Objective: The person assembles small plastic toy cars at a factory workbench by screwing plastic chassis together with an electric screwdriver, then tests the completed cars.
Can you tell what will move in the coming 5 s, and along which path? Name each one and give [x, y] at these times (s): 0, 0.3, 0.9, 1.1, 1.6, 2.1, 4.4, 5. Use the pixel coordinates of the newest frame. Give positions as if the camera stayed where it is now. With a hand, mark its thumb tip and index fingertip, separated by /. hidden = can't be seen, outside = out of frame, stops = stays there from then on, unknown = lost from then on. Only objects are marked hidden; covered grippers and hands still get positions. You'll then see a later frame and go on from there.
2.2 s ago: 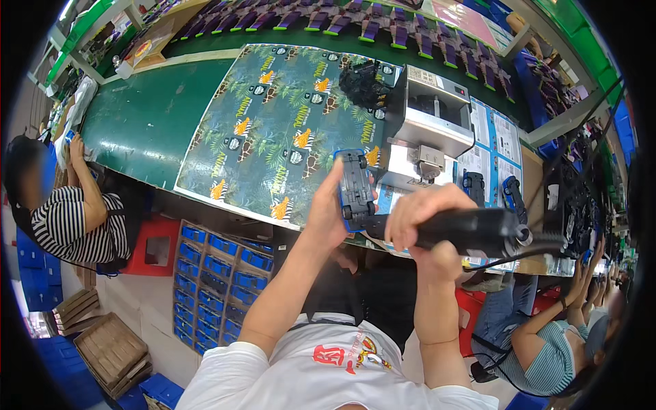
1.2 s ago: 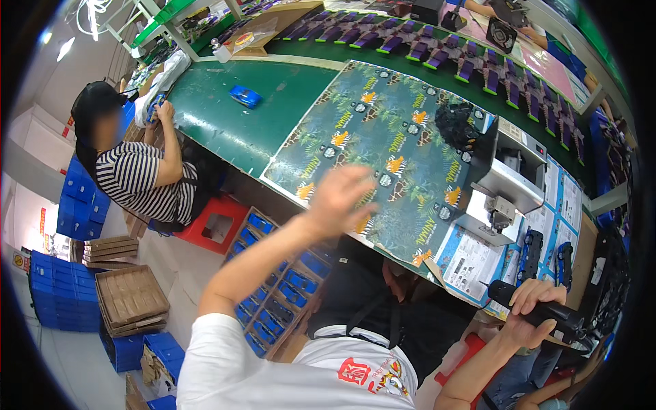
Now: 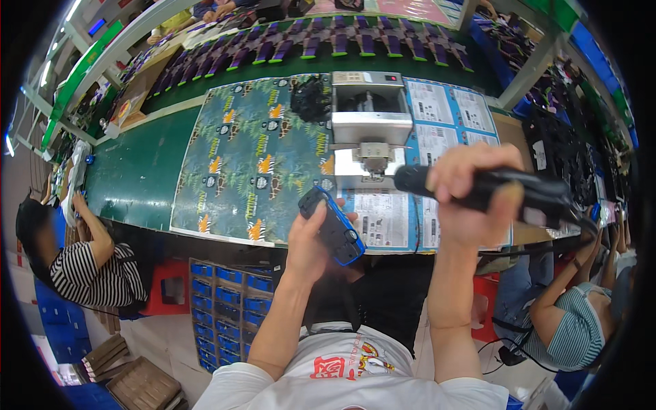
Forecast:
black electric screwdriver: [482, 191] [432, 150] [400, 195] [392, 193] [379, 202] [388, 207] [357, 246] [449, 249]
blue toy car with black chassis: [332, 225] [291, 214] [290, 227] [286, 224] [288, 219] [282, 229] [243, 219] [194, 193]
left hand: [322, 203]/[328, 198] [307, 193]/[316, 192] [341, 209]/[342, 202] [343, 208]/[345, 202] [347, 213]/[348, 203] [347, 206]/[346, 193] [324, 203]/[323, 178] [299, 212]/[293, 164]
right hand: [511, 197]/[486, 157] [369, 138]/[389, 132] [435, 197]/[399, 161] [412, 195]/[386, 165] [345, 219]/[356, 188] [413, 224]/[385, 184] [339, 278]/[338, 236] [464, 273]/[449, 231]

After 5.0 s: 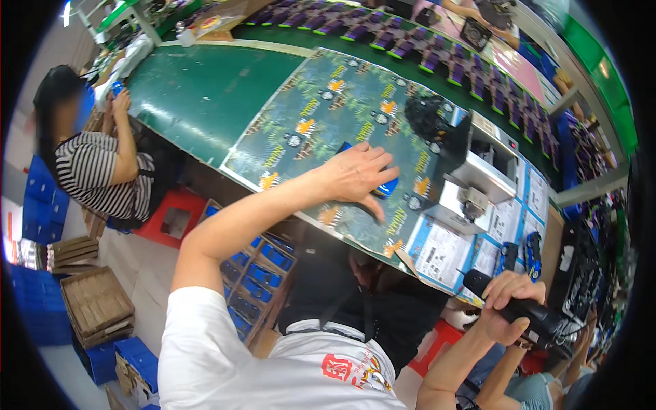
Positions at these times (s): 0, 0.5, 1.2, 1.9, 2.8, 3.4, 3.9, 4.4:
black electric screwdriver: [518, 307] [512, 305] [533, 360] [548, 260] [518, 259] [502, 241] [500, 247] [545, 247]
blue toy car with black chassis: [371, 172] [229, 53] stops
blue toy car with black chassis: [505, 259] [505, 259] [524, 274] [434, 250] [424, 237] [426, 229] [431, 233] [426, 216]
left hand: [378, 216]/[393, 169] [337, 196]/[337, 172] [498, 277]/[496, 244] [403, 215]/[410, 217] [418, 225]/[422, 222] [424, 237]/[427, 224] [425, 239]/[428, 226] [405, 218]/[401, 191]
right hand: [525, 328]/[519, 294] [520, 322]/[515, 291] [520, 389]/[534, 353] [551, 262]/[545, 235] [548, 288]/[529, 242] [507, 253]/[493, 225] [506, 265]/[492, 235] [563, 254]/[550, 224]

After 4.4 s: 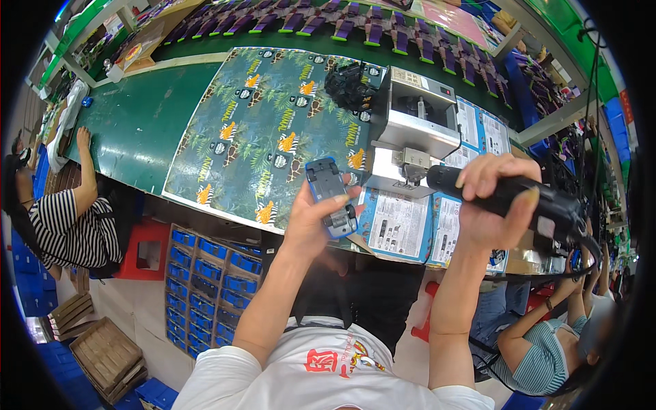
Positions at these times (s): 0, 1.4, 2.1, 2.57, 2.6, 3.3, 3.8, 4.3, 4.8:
black electric screwdriver: [502, 199] [416, 245] [420, 245] [476, 263] [480, 262] [489, 266] [520, 333] [530, 317] [495, 199]
blue toy car with black chassis: [331, 198] [314, 204] [310, 207] [281, 181] [279, 186] [88, 103] stops
blue toy car with black chassis: hidden hidden hidden hidden hidden hidden [495, 236] [415, 232] [357, 225]
left hand: [341, 198]/[333, 171] [357, 200]/[345, 171] [352, 194]/[345, 173] [327, 176]/[335, 151] [343, 189]/[337, 148] [288, 207]/[278, 179] [493, 235]/[478, 206] [415, 221]/[411, 209] [359, 193]/[369, 201]
right hand: [528, 203]/[504, 169] [410, 265]/[398, 227] [418, 265]/[403, 231] [507, 305]/[484, 250] [514, 300]/[491, 248] [513, 280]/[494, 249] [520, 362]/[516, 327] [535, 350]/[536, 308] [479, 194]/[485, 170]

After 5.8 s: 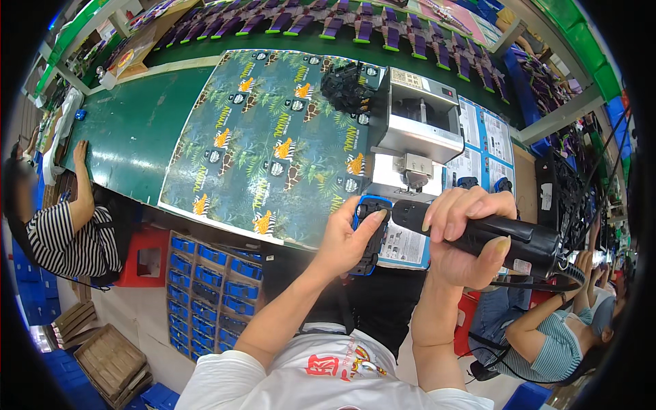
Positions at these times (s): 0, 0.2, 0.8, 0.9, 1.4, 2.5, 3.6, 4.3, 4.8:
black electric screwdriver: [477, 234] [466, 233] [463, 252] [466, 254] [512, 217] [439, 245] [476, 279] [491, 264] [537, 322]
blue toy car with black chassis: [369, 235] [374, 227] [375, 235] [375, 243] [363, 243] [328, 232] [283, 275] [91, 139] [91, 139]
left hand: [382, 215]/[382, 210] [384, 218]/[385, 212] [386, 221]/[387, 212] [385, 221]/[386, 212] [350, 199]/[349, 180] [361, 209]/[347, 171] [335, 178]/[347, 162] [280, 201]/[274, 178] [476, 213]/[461, 175]
right hand: [502, 256]/[478, 206] [474, 251]/[453, 216] [461, 280]/[451, 234] [465, 282]/[453, 236] [525, 230]/[512, 190] [431, 256]/[412, 230] [498, 313]/[475, 256] [525, 280]/[501, 248] [551, 350]/[544, 312]

